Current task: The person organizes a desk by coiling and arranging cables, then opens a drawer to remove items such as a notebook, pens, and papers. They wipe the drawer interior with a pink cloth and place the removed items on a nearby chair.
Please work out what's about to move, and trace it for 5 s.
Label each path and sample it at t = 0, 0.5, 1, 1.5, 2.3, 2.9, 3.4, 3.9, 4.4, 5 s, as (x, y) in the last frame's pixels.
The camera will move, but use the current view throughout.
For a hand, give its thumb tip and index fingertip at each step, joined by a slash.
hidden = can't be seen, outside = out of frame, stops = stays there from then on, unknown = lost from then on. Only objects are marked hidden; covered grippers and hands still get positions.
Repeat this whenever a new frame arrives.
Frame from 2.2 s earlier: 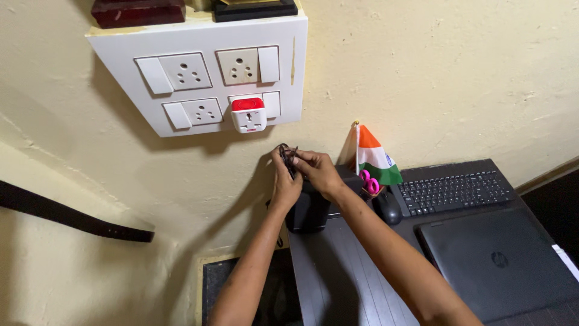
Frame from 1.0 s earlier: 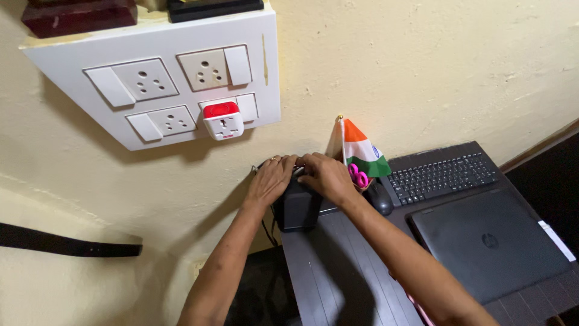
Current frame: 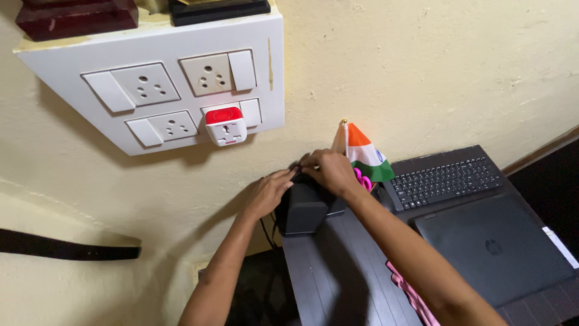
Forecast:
black speaker: (305, 206) (300, 205) (302, 198) stops
left hand: (291, 182)/(295, 169) (285, 185)/(294, 170) (280, 181)/(293, 167) (282, 185)/(285, 166) (303, 203)/(299, 174) stops
right hand: (304, 171)/(303, 165) (303, 240)/(324, 227) (304, 225)/(317, 220) (302, 222)/(313, 218) (363, 210)/(365, 206) (351, 206)/(351, 199) (351, 200)/(355, 196) (351, 190)/(339, 187) (348, 187)/(340, 190) (358, 202)/(367, 195)

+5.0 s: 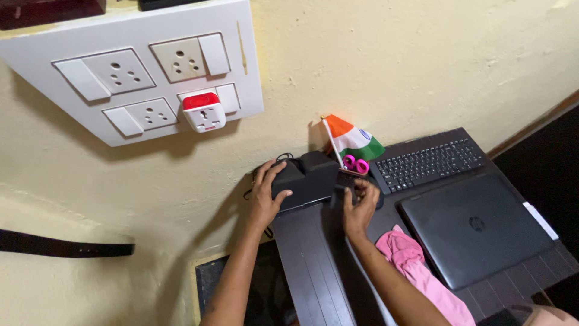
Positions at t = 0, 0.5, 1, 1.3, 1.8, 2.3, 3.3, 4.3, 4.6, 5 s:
pen holder with flag and pink scissors: (354, 173) (350, 173) (351, 178) (352, 179) (354, 179) (364, 187) stops
black computer mouse: (376, 195) (376, 195) (376, 195) (376, 195) (376, 200) (376, 204) (392, 221) stops
pink cloth: (417, 270) (417, 270) (417, 270) (417, 270) (417, 270) (417, 270) (456, 292) outside outside outside
left hand: (291, 193)/(283, 163) (289, 194)/(280, 164) (289, 195)/(281, 165) (290, 195)/(281, 165) (291, 194)/(278, 163) (299, 215)/(270, 191) (356, 257)/(356, 245) outside/(348, 308) outside outside
right hand: (347, 190)/(356, 181) (349, 172)/(351, 170) (363, 176)/(362, 173) (365, 176)/(365, 173) (366, 180)/(368, 176) (368, 212)/(382, 193) (401, 272)/(400, 249) outside/(369, 316) outside outside

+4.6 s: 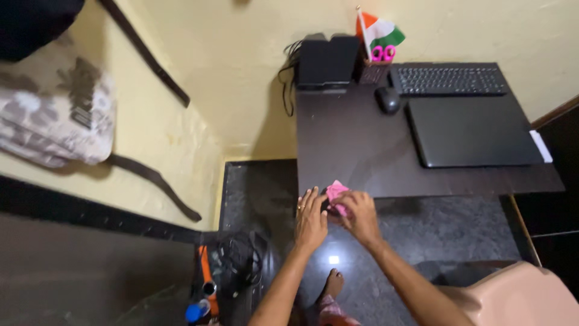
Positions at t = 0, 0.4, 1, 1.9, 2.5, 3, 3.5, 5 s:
pink cloth: (338, 197) (337, 201) (345, 206) stops
wooden drawer: hidden hidden outside outside outside outside (269, 318) outside
left hand: (323, 213)/(322, 194) (300, 237)/(291, 218) (279, 285)/(265, 274) outside outside outside outside outside
right hand: (341, 213)/(336, 200) (312, 199)/(310, 182) (280, 272)/(274, 265) outside outside outside (277, 317)/(274, 310) (278, 271)/(279, 254)

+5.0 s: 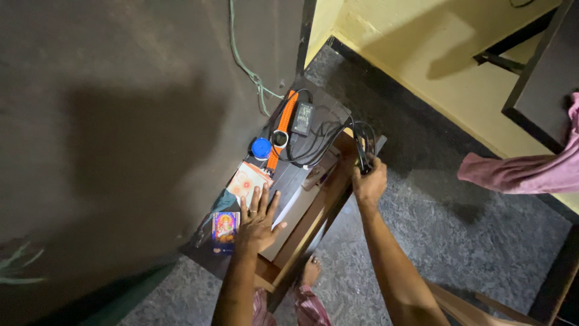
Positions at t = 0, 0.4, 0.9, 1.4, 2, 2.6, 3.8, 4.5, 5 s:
black charger with coiled cable: (327, 134) (319, 119) (300, 120) (304, 124) stops
green triangular plastic piece: hidden hidden hidden hidden (287, 204) (287, 204) (292, 202) (260, 252) (268, 247)
right hand: (355, 166)/(369, 155) (324, 134)/(332, 125) (302, 138)/(311, 119) (322, 194)/(348, 167) (343, 208)/(361, 179) (285, 230)/(298, 221) (281, 221)/(287, 199) (253, 263)/(266, 241) (261, 254)/(279, 234)

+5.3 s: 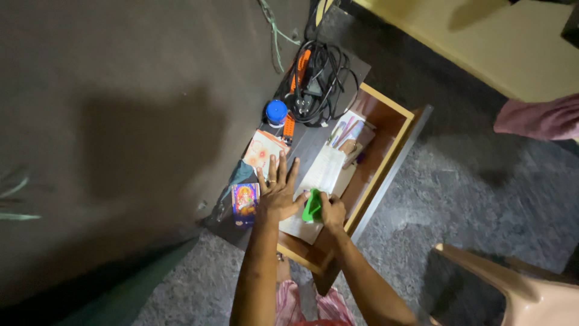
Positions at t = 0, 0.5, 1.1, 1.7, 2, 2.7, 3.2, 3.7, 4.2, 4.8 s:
white plastic tray: (316, 192) (320, 190) (349, 185) (405, 199) (414, 211) (497, 280) outside outside (536, 318) (517, 298)
green triangular plastic piece: (312, 207) (311, 202) (318, 206) (357, 211) (373, 219) (412, 260) (480, 325) (479, 315) (483, 319) (475, 300)
beige plastic chair: (534, 297) (534, 297) (534, 297) (534, 297) (534, 297) (534, 297) (534, 297) (509, 269) (508, 263) (485, 244)
left hand: (309, 193)/(295, 157) (309, 196)/(297, 158) (302, 188)/(297, 160) (301, 188)/(297, 158) (302, 189)/(297, 158) (358, 218)/(362, 202) (411, 270)/(417, 264) (420, 260)/(404, 245) (430, 253)/(423, 252) (401, 244)/(398, 248)
right hand: (322, 192)/(326, 197) (315, 192)/(330, 201) (322, 195)/(336, 206) (368, 201)/(365, 200) (386, 210)/(380, 207) (431, 259)/(421, 252) outside/(486, 318) (502, 321)/(483, 310) (502, 322)/(482, 314) (497, 300)/(481, 292)

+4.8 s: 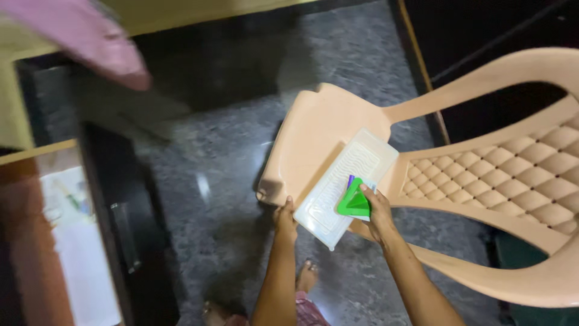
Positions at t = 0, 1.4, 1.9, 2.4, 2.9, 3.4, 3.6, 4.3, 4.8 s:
white plastic tray: (346, 188) (284, 184) stops
green triangular plastic piece: (354, 200) (282, 198) stops
beige plastic chair: (327, 145) (266, 141) stops
bunch of pens and wooden ornament: (72, 199) (72, 199) (72, 199) (72, 199) (116, 184) (99, 182) (117, 167) (112, 167) (121, 171)
left hand: (291, 199)/(295, 203) (206, 257)/(206, 248) (93, 275)/(65, 267) (70, 275)/(62, 280) (61, 278)/(52, 284) (57, 277)/(47, 282) (54, 278)/(46, 283) (50, 282)/(42, 285) (57, 277)/(48, 281)
right hand: (363, 187)/(356, 187) (251, 243)/(261, 227) (176, 272)/(164, 245) (105, 251)/(94, 230) (105, 215)/(100, 200) (114, 181)/(112, 166) (129, 181)/(127, 165) (125, 179)/(136, 157) (135, 182)/(146, 162)

